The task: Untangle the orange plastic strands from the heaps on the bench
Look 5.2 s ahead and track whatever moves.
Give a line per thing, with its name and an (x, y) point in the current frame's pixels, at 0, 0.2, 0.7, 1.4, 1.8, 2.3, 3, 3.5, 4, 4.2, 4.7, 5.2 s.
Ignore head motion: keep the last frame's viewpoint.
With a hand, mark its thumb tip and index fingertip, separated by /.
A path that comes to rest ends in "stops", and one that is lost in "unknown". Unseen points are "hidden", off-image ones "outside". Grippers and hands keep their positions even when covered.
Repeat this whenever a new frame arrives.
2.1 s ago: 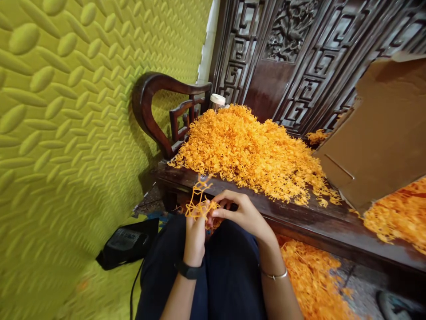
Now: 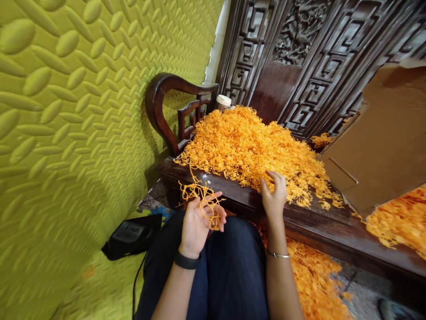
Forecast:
bare orange plastic stems: (201, 196) (205, 198) (166, 203) hidden hidden hidden hidden hidden hidden hidden hidden hidden
tangled bunch of orange plastic strands: hidden hidden hidden hidden hidden hidden (325, 277) (347, 280) (340, 277) (349, 271) (373, 277) (388, 258)
left hand: (199, 196)/(221, 193) (206, 201)/(226, 196) (155, 200)/(163, 206) (204, 229)/(216, 211) (210, 249)/(206, 238) (218, 252)/(210, 243) (284, 263)/(267, 240) (322, 260)/(305, 251) (364, 224)/(352, 222) (390, 219)/(371, 215) unknown
right hand: (264, 179)/(265, 173) (262, 181)/(271, 170) (276, 188)/(280, 179) (332, 232)/(319, 234) (287, 273)/(274, 257) (280, 270)/(278, 258) (328, 230)/(338, 237) outside/(421, 227) (318, 246)/(340, 205) (328, 235)/(384, 207) (357, 251)/outside (390, 268)/(394, 264)

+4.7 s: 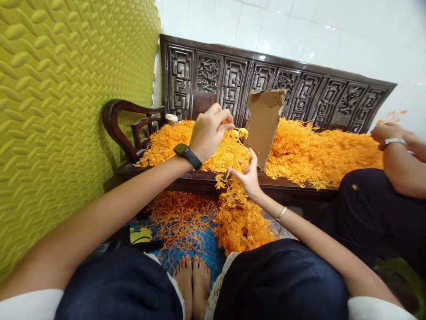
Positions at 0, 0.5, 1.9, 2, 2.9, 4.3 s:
tangled bunch of orange plastic strands: (232, 169) (236, 161) (223, 150) (225, 162) (223, 173) (175, 191)
left hand: (231, 123)/(231, 128) (200, 124)/(199, 125) (225, 161)/(227, 132) (222, 168)/(227, 141) (207, 170)/(206, 156) (180, 157)/(176, 157)
right hand: (231, 166)/(251, 147) (239, 166)/(247, 168) (223, 167)/(225, 152) (221, 170)/(223, 164) (247, 162)/(252, 165) (267, 166)/(267, 169)

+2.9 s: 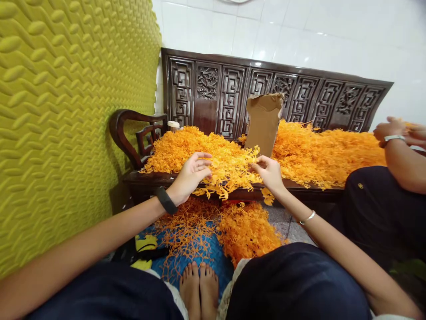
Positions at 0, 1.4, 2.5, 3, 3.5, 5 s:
tangled bunch of orange plastic strands: (228, 175) (181, 195) (187, 203) (178, 199) (176, 201) (177, 223)
left hand: (212, 173)/(211, 159) (185, 161)/(182, 162) (198, 176)/(202, 172) (188, 173)/(192, 168) (183, 175)/(185, 172) (186, 180)/(186, 179)
right hand: (251, 164)/(255, 167) (270, 168)/(270, 171) (224, 189)/(217, 181) unknown

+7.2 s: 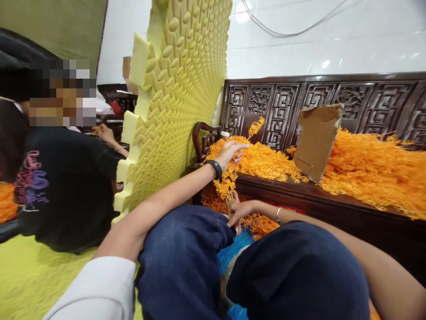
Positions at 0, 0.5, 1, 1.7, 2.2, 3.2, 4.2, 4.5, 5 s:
tangled bunch of orange plastic strands: (226, 180) (230, 189) (227, 198) (218, 186) (222, 192) (233, 175) (231, 172) (226, 173) (246, 160)
left hand: (252, 142)/(239, 148) (263, 156)/(249, 158) (256, 168)/(257, 166) (242, 163)/(239, 165) (242, 158)/(241, 163) (251, 136)/(251, 144) (235, 152)/(235, 161) (239, 158)/(237, 167) (251, 144)/(251, 153)

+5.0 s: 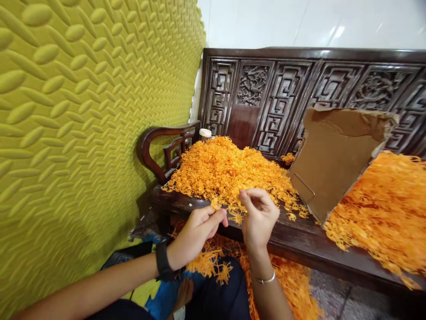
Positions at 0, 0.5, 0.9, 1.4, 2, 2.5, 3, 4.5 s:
tangled bunch of orange plastic strands: (209, 261) (201, 301) outside outside outside outside outside outside
left hand: (225, 210)/(225, 227) (225, 218)/(222, 234) (188, 261)/(192, 258) outside outside outside outside (172, 289)/(194, 287)
right hand: (240, 193)/(242, 196) (339, 156)/(336, 159) (249, 201)/(250, 197) outside/(212, 285) (350, 289)/(371, 312) (242, 214)/(245, 200) (243, 299)/(240, 299) (201, 312)/(194, 295)

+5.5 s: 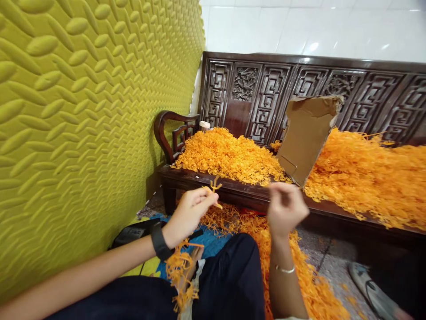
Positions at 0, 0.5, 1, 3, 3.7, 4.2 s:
tangled bunch of orange plastic strands: (182, 267) (207, 221) (197, 237) (226, 234) (207, 233) (223, 268)
left hand: (218, 194)/(216, 206) (210, 179)/(218, 180) (210, 182)/(212, 174) (239, 203)/(234, 203) (221, 195)/(219, 195) (258, 225)/(247, 228)
right hand: (274, 189)/(274, 190) (238, 171)/(240, 169) (212, 207)/(211, 208) (264, 161)/(264, 153) (225, 202)/(219, 201) (282, 242)/(287, 247)

